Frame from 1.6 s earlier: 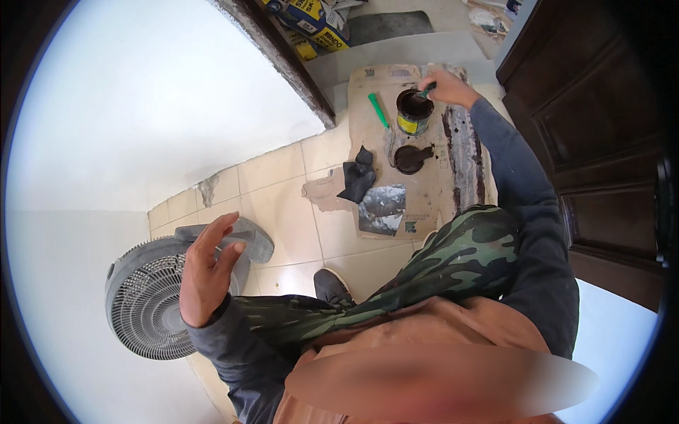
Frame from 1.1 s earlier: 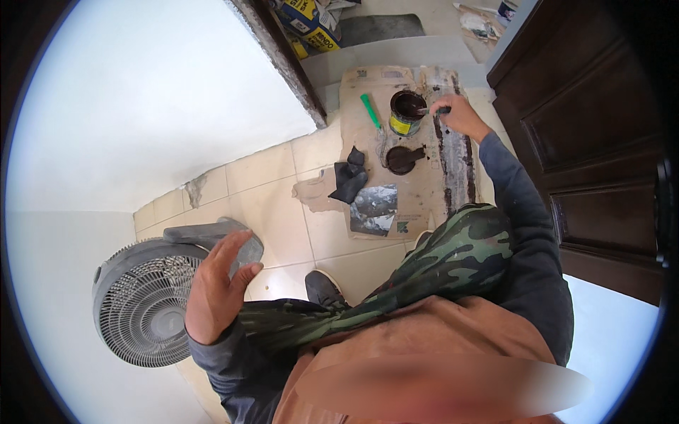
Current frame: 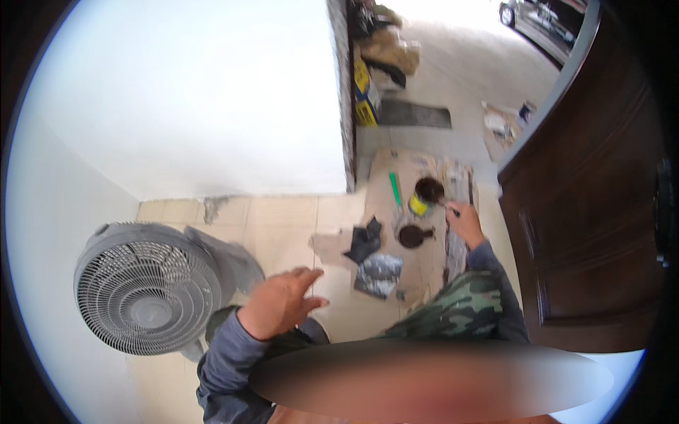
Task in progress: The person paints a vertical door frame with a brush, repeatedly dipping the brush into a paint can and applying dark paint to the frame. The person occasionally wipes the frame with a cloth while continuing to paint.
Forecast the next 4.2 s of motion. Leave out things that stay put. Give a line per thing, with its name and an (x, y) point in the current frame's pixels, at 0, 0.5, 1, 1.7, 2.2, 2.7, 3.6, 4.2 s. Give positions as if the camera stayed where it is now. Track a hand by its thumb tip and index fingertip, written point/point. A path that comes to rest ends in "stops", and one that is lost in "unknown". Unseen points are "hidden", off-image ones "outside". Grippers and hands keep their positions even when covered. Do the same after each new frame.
paintbrush with green and black handle: (446, 206) (456, 203) (465, 208) (462, 27) outside (378, 30) hidden outside
left hand: (325, 303)/(319, 274) (343, 300)/(342, 272) (347, 301)/(345, 274) (368, 295)/(368, 270) (360, 288)/(360, 261) (358, 285)/(357, 260) stops
right hand: (449, 213)/(449, 205) (459, 210)/(457, 203) (479, 208)/(476, 211) (494, 47)/(481, 36) outside (386, 24)/(385, 17) unknown

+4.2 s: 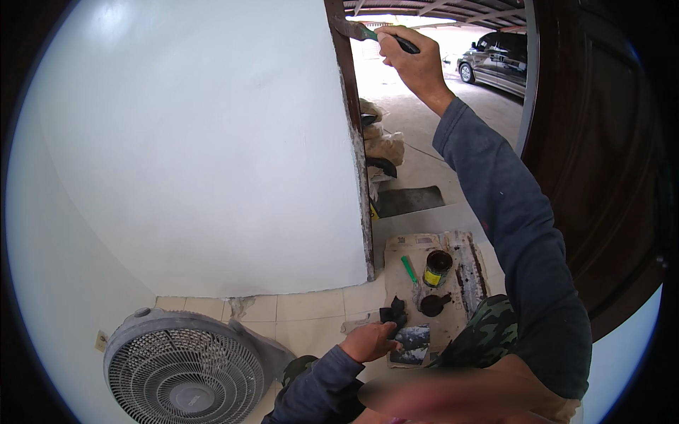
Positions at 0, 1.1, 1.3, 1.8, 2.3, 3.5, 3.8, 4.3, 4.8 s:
paintbrush with green and black handle: (372, 35) (373, 57) (374, 59) (375, 66) (377, 77) (363, 39) (362, 35) (358, 25) (356, 17)
right hand: (381, 39)/(376, 32) (382, 59)/(376, 54) (383, 63)/(377, 60) (384, 68)/(378, 62) (385, 80)/(379, 75) (365, 21)/(374, 35) (364, 18)/(374, 31) (359, 10)/(366, 19) (356, 1)/(363, 9)

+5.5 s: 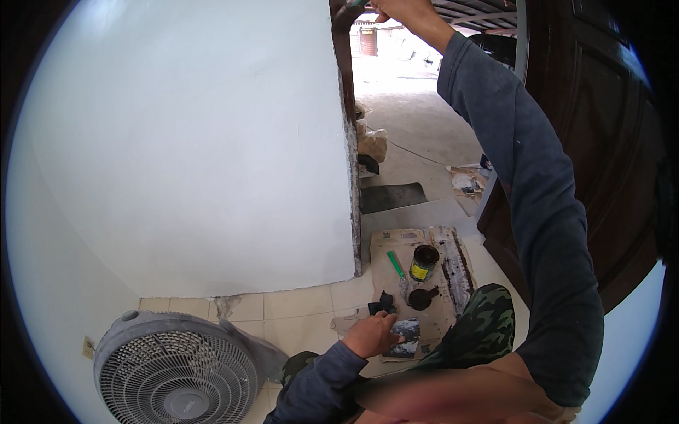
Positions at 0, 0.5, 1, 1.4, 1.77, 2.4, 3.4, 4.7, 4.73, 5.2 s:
paintbrush with green and black handle: (359, 3) (358, 1) outside outside (363, 0) (377, 7) (364, 21) (364, 38) (363, 39) (367, 48)
left hand: (400, 339)/(395, 317) (401, 339)/(394, 318) (400, 338)/(394, 319) (399, 338)/(393, 319) (399, 339)/(393, 319) (386, 335)/(380, 316) stops
right hand: outside outside outside outside outside (375, 21)/(379, 7) (366, 34)/(368, 22) (369, 54)/(368, 41) (369, 54)/(368, 41) (370, 64)/(369, 51)

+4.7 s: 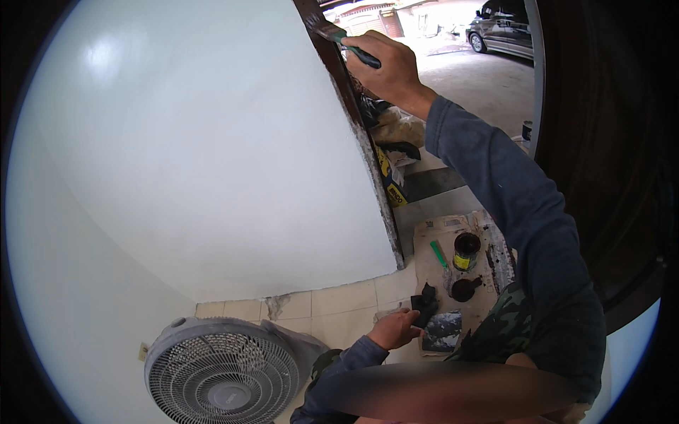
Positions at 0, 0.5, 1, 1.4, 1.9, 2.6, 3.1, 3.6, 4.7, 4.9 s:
paintbrush with green and black handle: (339, 39) (346, 48) (335, 17) (337, 28) (340, 37) (347, 51) (358, 68) (475, 202) (486, 239) (488, 245)
left hand: (423, 332)/(418, 314) (422, 332)/(418, 313) (419, 330)/(414, 312) (421, 331)/(417, 313) (422, 332)/(417, 314) (423, 332)/(417, 315) (420, 334)/(415, 317) (415, 362)/(411, 334) (416, 372)/(405, 356) (423, 364)/(409, 354)
right hand: (350, 54)/(346, 40) (354, 64)/(350, 50) (341, 34)/(340, 15) (343, 44)/(340, 29) (347, 53)/(344, 38) (354, 69)/(350, 55) (366, 85)/(363, 72) (472, 190)/(479, 198) (476, 248)/(474, 246) (491, 247)/(489, 247)

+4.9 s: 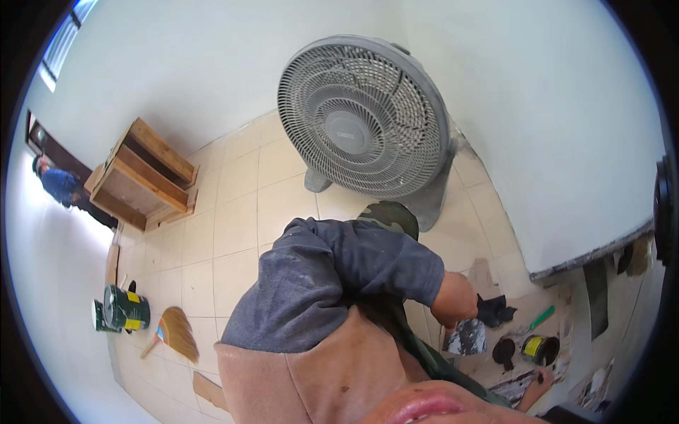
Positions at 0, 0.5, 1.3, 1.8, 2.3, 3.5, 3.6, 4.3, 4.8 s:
paintbrush with green and black handle: (539, 371) (541, 373) (529, 386) hidden hidden hidden (649, 261) hidden hidden
left hand: (443, 330)/(455, 312) (431, 328)/(457, 314) (445, 328)/(470, 314) (446, 326)/(475, 309) (447, 309)/(472, 292) (450, 313)/(475, 297) (450, 317)/(475, 300) (452, 312)/(475, 295) (454, 310)/(477, 294)
right hand: (536, 375)/(537, 373) (540, 383)/(544, 381) (531, 404)/(526, 399) unknown

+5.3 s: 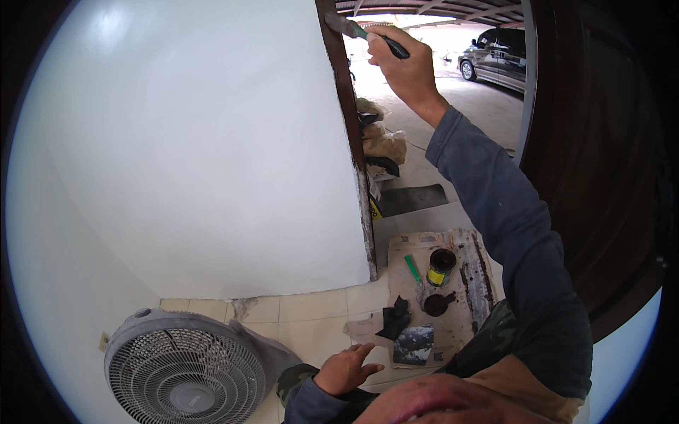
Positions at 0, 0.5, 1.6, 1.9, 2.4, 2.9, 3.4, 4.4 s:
paintbrush with green and black handle: (364, 34) (367, 52) (367, 79) (369, 87) (371, 100) (373, 114) (373, 131) (371, 118)
right hand: (371, 41)/(366, 34) (374, 54)/(367, 49) (375, 81)/(369, 77) (377, 87)/(370, 83) (379, 101)/(373, 96) (380, 117)/(375, 111) (379, 138)/(376, 132) (371, 110)/(370, 110)

